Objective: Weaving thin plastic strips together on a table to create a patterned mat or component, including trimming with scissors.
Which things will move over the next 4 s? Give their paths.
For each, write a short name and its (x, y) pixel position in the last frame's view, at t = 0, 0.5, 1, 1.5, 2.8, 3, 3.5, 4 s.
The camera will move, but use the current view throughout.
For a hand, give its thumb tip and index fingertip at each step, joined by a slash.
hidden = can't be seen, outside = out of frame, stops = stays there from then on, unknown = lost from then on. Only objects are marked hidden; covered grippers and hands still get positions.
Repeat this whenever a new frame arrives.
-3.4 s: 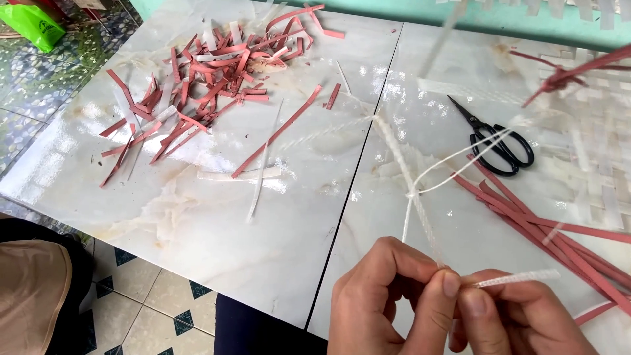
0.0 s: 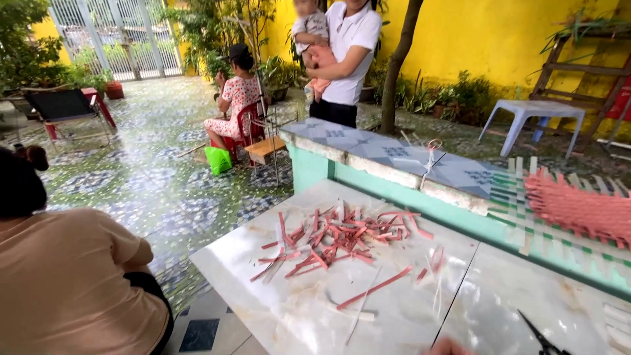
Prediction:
knotted white strip figure: (436, 281) (404, 288) (404, 291) (446, 287) (447, 283) (443, 285) (442, 285) (425, 263)
left hand: (488, 323)/(488, 332) (417, 330)/(418, 340) (424, 326)/(431, 336) (452, 325)/(456, 332) (460, 336)/(461, 347) (459, 336)/(459, 347) (459, 337)/(460, 349) (435, 304)/(438, 313)

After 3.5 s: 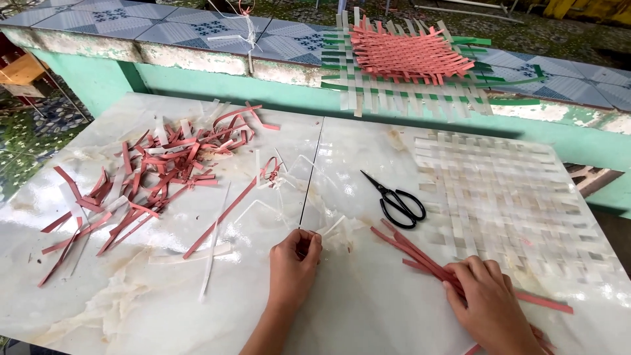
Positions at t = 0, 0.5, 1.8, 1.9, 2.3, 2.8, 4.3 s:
knotted white strip figure: (282, 199) (260, 178) (231, 176) stops
bundle of red plastic strips: (456, 280) (451, 281) (577, 194) (549, 201) (493, 218) (479, 232) (509, 233)
left hand: (316, 238)/(319, 249) (287, 216)/(293, 222) (438, 270)/(428, 245) (452, 286)/(438, 269) (425, 276)/(435, 299) (426, 272)/(437, 292) (421, 270)/(417, 282)
right hand: (446, 287)/(443, 272) (445, 284)/(444, 267) (532, 188)/(506, 190) (515, 195)/(497, 191) (471, 226)/(454, 216) (467, 230)/(447, 221) (474, 241)/(470, 226)

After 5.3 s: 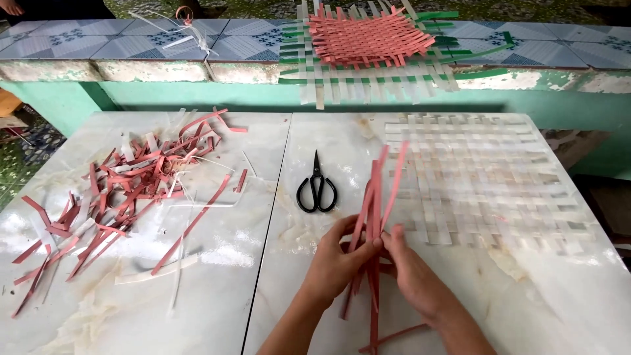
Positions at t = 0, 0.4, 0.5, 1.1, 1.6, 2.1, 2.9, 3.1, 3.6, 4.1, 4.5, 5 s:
bundle of red plastic strips: (370, 232) (353, 243) (348, 243) (347, 215) (336, 207) (336, 211) (341, 215) (343, 216) (345, 205) (326, 207) (335, 221) (340, 211)
curved red plastic strip: (399, 335) (414, 350) (432, 338) (410, 183) (413, 166) stops
left hand: (382, 241)/(374, 230) (359, 249)/(369, 237) (369, 246)/(367, 237) (357, 225)/(360, 219) (348, 220)/(354, 216) (350, 229)/(355, 228) (354, 232)/(362, 236) (357, 235)/(364, 236) (358, 236)/(359, 229) (338, 230)/(347, 236) (356, 232)/(360, 237) (356, 232)/(358, 246)
right hand: (393, 229)/(358, 235) (445, 347)/(441, 340) (462, 340)/(458, 337) (408, 185)/(397, 190) (375, 232)/(383, 238) (379, 200)/(375, 217) (361, 208)/(368, 228) (376, 203)/(368, 224) (384, 190)/(401, 165) (426, 248)/(441, 224) (368, 233)/(364, 236) (359, 224)/(358, 236)

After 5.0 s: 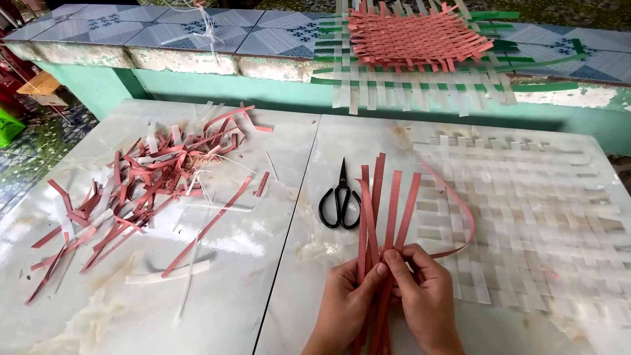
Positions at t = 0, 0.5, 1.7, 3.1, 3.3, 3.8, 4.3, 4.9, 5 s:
bundle of red plastic strips: (377, 254) (379, 264) (360, 318) stops
red plastic strip: hidden hidden (344, 261) (335, 290) (380, 260) (409, 264) (387, 227) (361, 244) (364, 242)
long red plastic strip: hidden hidden (467, 243) outside (353, 342) (348, 343) (339, 305) (323, 322) (324, 327)
left hand: (386, 264)/(386, 279) (391, 270)/(389, 279) (325, 285)/(332, 293) (334, 304)/(300, 315) (317, 303)/(323, 308) (331, 314)/(317, 308) (309, 288)/(312, 293) (295, 278)/(296, 282) (295, 279)/(296, 282)
right hand: (389, 253)/(387, 267) (408, 249)/(413, 247) (474, 239)/(455, 250) (316, 327)/(307, 338) (338, 300)/(334, 324) (340, 300)/(328, 321) (353, 280)/(339, 291) (359, 274)/(377, 288) (366, 275)/(375, 286)

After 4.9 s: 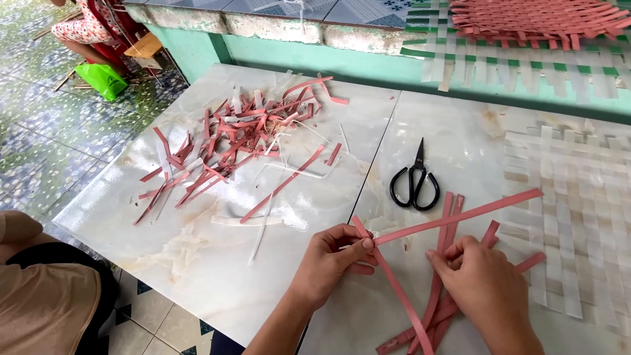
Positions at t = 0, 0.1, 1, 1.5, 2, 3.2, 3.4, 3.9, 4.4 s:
red plastic strip: (449, 220) (452, 218) (439, 212) (435, 233) (429, 236) (429, 236) (436, 240) (433, 241) (433, 235)
long red plastic strip: (396, 288) (397, 293) (383, 293) (377, 292) (375, 295) (370, 294) stops
red plastic strip: (441, 266) (446, 259) (458, 264) (385, 283) (389, 285) (377, 286) stops
left hand: (373, 241)/(372, 246) (373, 241)/(372, 246) (360, 237)/(365, 240) stops
right hand: (433, 252)/(450, 270) (440, 255)/(448, 268) (458, 265)/(456, 271) (383, 284)/(395, 300) (388, 287)/(383, 298) (372, 285)/(386, 319) (370, 287)/(381, 321) (370, 285)/(382, 320) (436, 264)/(453, 258)

